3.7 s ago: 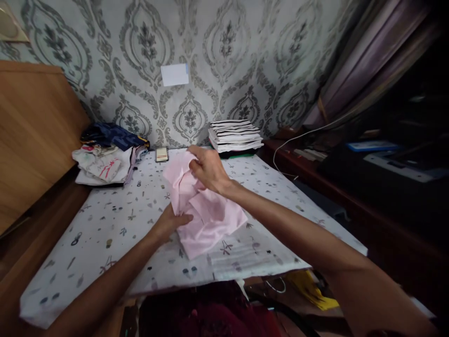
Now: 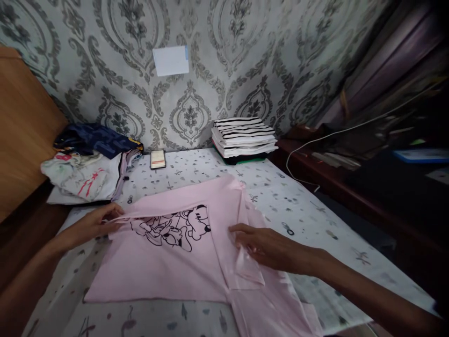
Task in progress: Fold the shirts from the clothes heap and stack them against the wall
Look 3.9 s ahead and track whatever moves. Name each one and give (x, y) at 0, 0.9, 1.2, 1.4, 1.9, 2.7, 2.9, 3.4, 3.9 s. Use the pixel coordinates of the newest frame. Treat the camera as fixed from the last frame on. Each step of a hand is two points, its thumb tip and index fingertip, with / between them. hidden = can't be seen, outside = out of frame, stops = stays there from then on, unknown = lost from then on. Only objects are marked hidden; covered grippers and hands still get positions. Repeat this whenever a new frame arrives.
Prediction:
pink cartoon-print T-shirt: (188, 248) (187, 227) (189, 223) (187, 225) (189, 227) (194, 226) (195, 226) (189, 232) (189, 246)
left hand: (124, 222)/(122, 221) (124, 183)/(114, 186) (123, 169)/(123, 172) (130, 173)/(130, 175) (147, 194)/(150, 189) (117, 241)/(111, 229) (112, 258)/(106, 244) (101, 281)/(100, 272) outside/(75, 333)
right hand: (258, 248)/(243, 254) (218, 119)/(221, 116) (204, 122)/(203, 122) unknown

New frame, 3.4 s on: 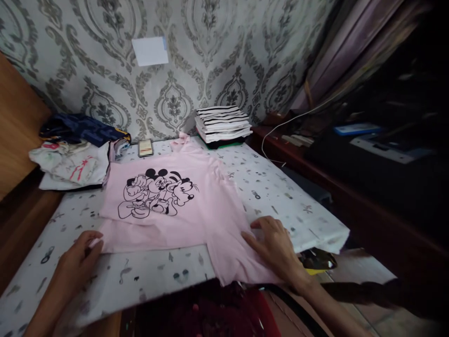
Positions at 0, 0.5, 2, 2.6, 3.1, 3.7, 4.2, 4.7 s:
pink cartoon-print T-shirt: (175, 200) (173, 207) (177, 205) (183, 205) (190, 205) (178, 202) stops
left hand: (102, 242)/(100, 238) (85, 278)/(84, 279) (113, 232)/(110, 223) (233, 184)/(240, 183) (240, 180)/(242, 185) (235, 229)/(239, 208) (181, 172)/(180, 166) (168, 166)/(169, 161)
right hand: (246, 231)/(251, 228) (254, 236)/(255, 233) (273, 290)/(256, 277) (276, 312)/(262, 327) (292, 326)/outside (273, 263)/(282, 282) (207, 153)/(209, 152) (208, 149)/(208, 150)

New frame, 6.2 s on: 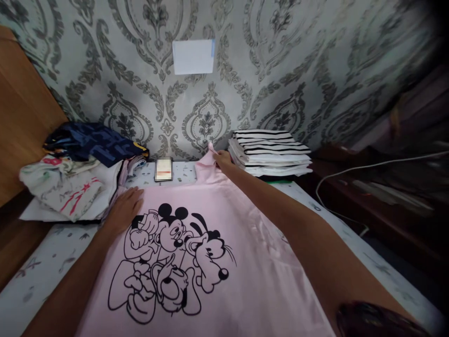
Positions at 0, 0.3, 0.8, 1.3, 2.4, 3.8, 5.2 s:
pink cartoon-print T-shirt: (196, 260) (193, 263) (192, 292) (186, 291) (197, 290) (195, 320) (201, 297)
left hand: (141, 200)/(143, 191) (140, 200)/(141, 190) (131, 201)/(133, 203) (107, 241)/(121, 236) (111, 244)/(121, 232) outside (183, 223)/(179, 221)

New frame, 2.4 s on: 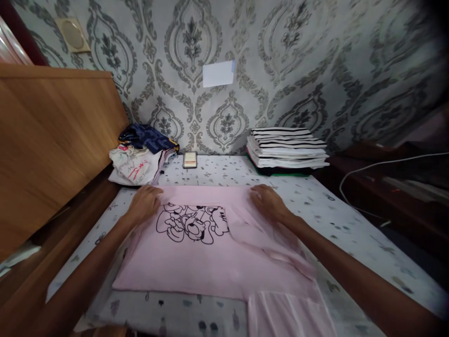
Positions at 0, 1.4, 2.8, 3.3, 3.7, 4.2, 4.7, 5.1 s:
left hand: (160, 198)/(165, 194) (279, 262)/(294, 266) (206, 194)/(203, 193) (216, 184)/(207, 185) (225, 191)/(212, 189) (201, 195)/(197, 193) (197, 199)/(197, 196) (213, 201)/(213, 193)
right hand: (252, 194)/(250, 192) (261, 209)/(255, 208) (265, 202)/(254, 195) (262, 203)/(254, 203) (261, 211)/(260, 210) (267, 208)/(259, 197) (267, 208)/(258, 198) (259, 211)/(249, 207)

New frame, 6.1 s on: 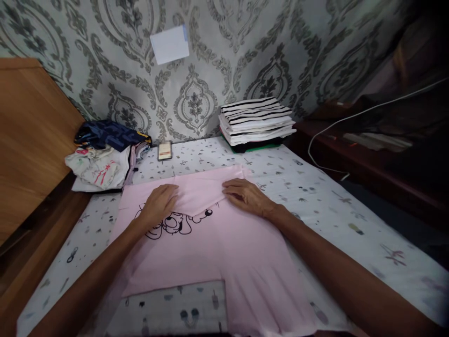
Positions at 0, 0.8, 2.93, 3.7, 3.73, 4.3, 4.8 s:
pink cartoon-print T-shirt: (198, 229) (192, 235) (183, 212) (198, 206) stops
left hand: (177, 197)/(178, 191) (157, 231)/(162, 212) (204, 207)/(204, 202) (199, 152)/(193, 150) unknown
right hand: (228, 195)/(222, 195) (284, 211)/(279, 216) (266, 209)/(267, 214) (271, 208)/(273, 215) (269, 210)/(272, 215) (271, 214)/(274, 216) (276, 209)/(281, 215)

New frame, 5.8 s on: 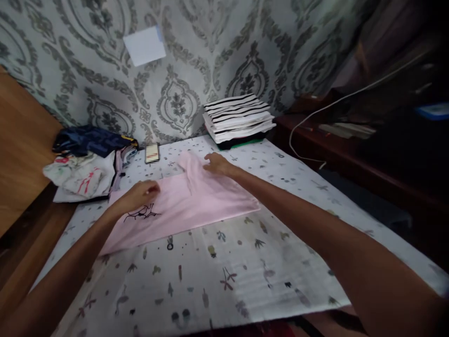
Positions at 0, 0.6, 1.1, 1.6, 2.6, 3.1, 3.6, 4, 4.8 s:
pink cartoon-print T-shirt: (179, 201) (174, 202) (175, 202) (177, 202) (170, 204) (175, 206) (175, 207) (175, 203) (172, 204)
left hand: (159, 191)/(159, 193) (117, 217)/(114, 218) (107, 224)/(110, 211) (105, 222)/(109, 211) (122, 243)/(120, 220) unknown
right hand: (205, 167)/(204, 162) (206, 161)/(204, 162) (208, 161)/(207, 160) (208, 162)/(206, 159) (210, 239)/(199, 232) (258, 205)/(255, 205) (256, 202)/(252, 200) (223, 194)/(219, 196) (231, 191)/(225, 183)

